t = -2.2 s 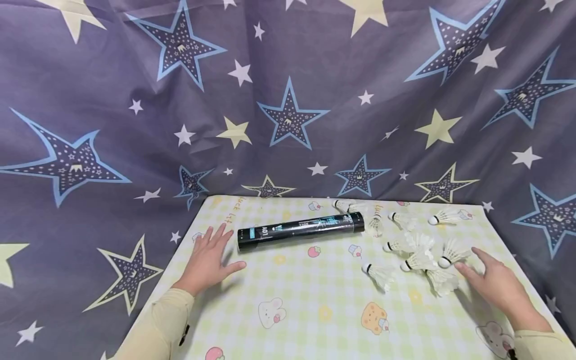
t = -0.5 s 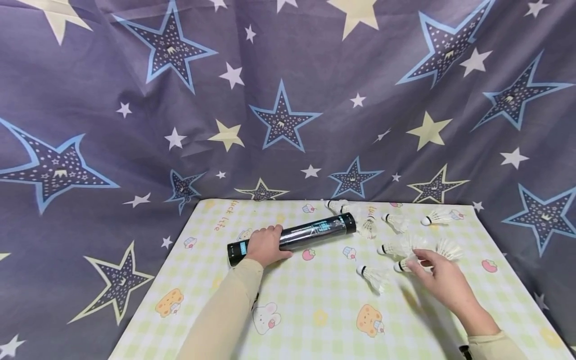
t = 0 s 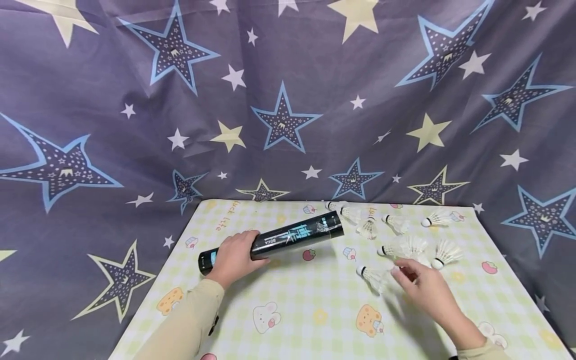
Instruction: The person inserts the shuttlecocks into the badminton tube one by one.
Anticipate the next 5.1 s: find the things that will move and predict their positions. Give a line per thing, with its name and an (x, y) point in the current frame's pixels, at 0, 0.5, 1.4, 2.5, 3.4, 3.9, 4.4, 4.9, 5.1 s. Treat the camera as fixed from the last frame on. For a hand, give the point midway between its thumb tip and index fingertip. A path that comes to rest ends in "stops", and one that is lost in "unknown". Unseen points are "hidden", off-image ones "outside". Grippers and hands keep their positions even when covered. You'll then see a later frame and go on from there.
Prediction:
black badminton tube: (272, 243) (265, 254) (269, 262) (275, 265) (282, 267) (288, 270) stops
white feather shuttlecock: (372, 277) (369, 276) (365, 248) (348, 251) hidden hidden hidden hidden hidden
left hand: (259, 247) (251, 257) (255, 263) (259, 266) (264, 268) (270, 269) (276, 268) stops
right hand: (384, 265) (368, 273) (369, 246) (351, 254) (335, 273) (333, 281) (337, 283) (339, 277) (345, 270)

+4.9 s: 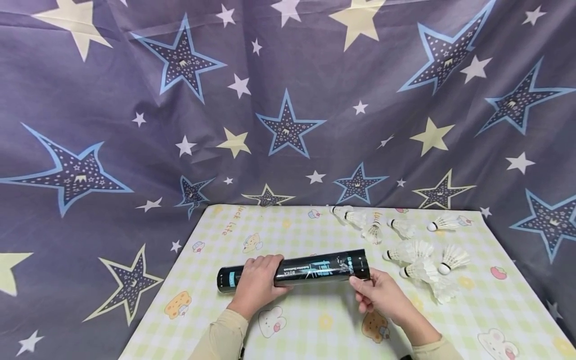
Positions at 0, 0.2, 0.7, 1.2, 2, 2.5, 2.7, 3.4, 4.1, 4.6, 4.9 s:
white feather shuttlecock: (416, 270) (416, 270) (416, 270) (416, 270) (416, 270) (413, 270) (413, 270) (413, 270) (408, 274) (403, 273) (398, 270)
right hand: (343, 280) (350, 273) (401, 272) (426, 274) (414, 267) (411, 270) (411, 271) (409, 275) (407, 277) (405, 275) (402, 272)

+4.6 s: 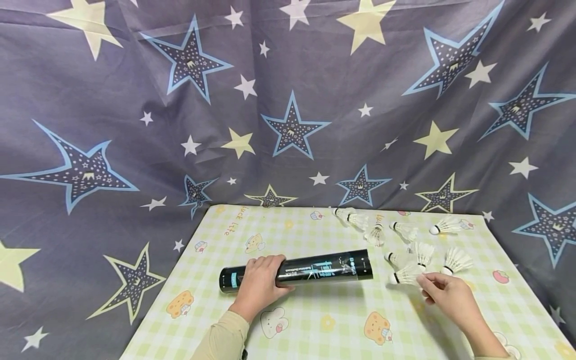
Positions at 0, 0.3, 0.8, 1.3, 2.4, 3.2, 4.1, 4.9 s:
white feather shuttlecock: (407, 275) (402, 272) (395, 265) (391, 264) (373, 269) (373, 271) hidden hidden
right hand: (408, 278) (405, 274) (399, 267) (396, 268) (373, 274) (365, 277) (359, 281) (347, 284)

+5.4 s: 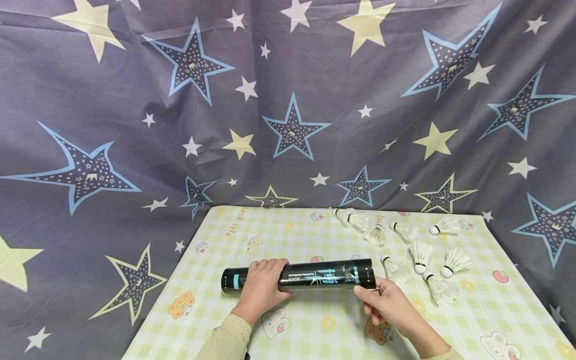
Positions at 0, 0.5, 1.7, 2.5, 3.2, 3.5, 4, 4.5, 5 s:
white feather shuttlecock: (438, 288) (438, 288) (438, 288) (438, 288) (435, 287) (436, 288) (429, 276) (410, 271) (392, 270)
right hand: (346, 288) (343, 289) (373, 276) (425, 271) (432, 277) (432, 277) (424, 276) (407, 269) (391, 269)

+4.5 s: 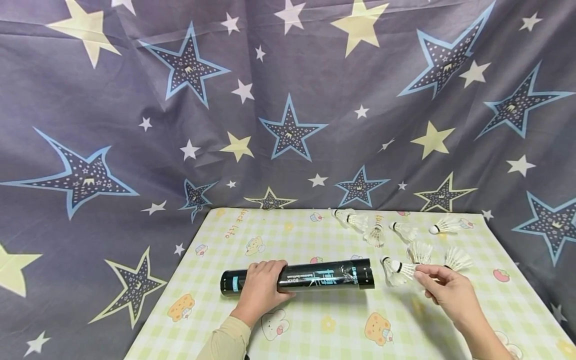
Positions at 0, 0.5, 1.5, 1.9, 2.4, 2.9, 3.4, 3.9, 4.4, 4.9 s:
white feather shuttlecock: (408, 271) (389, 271) (374, 274) hidden hidden hidden hidden hidden hidden hidden
right hand: (405, 269) (389, 270) (367, 267) (365, 278) (362, 285) (360, 285) (358, 286) (353, 291) stops

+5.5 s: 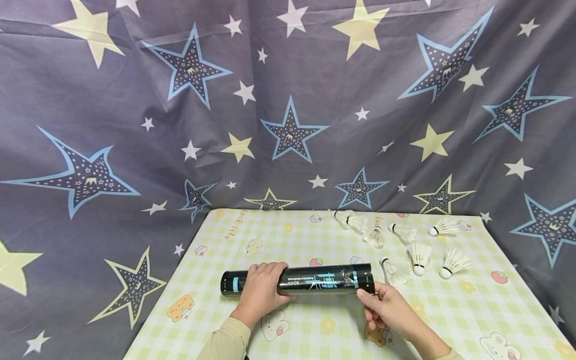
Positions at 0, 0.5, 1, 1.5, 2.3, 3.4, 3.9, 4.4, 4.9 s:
black badminton tube: (297, 280) (297, 279) (296, 278) (297, 278) (290, 261) (291, 262) (297, 264) stops
white feather shuttlecock: (392, 271) (392, 271) (392, 271) (392, 271) (392, 266) (366, 246) hidden hidden hidden
left hand: (284, 280) (284, 279) (283, 278) (283, 278) (278, 263) (280, 263) (284, 265) stops
right hand: (352, 297) (353, 293) (365, 279) (380, 265) (385, 261) (359, 258) (353, 266) (347, 271) (349, 278)

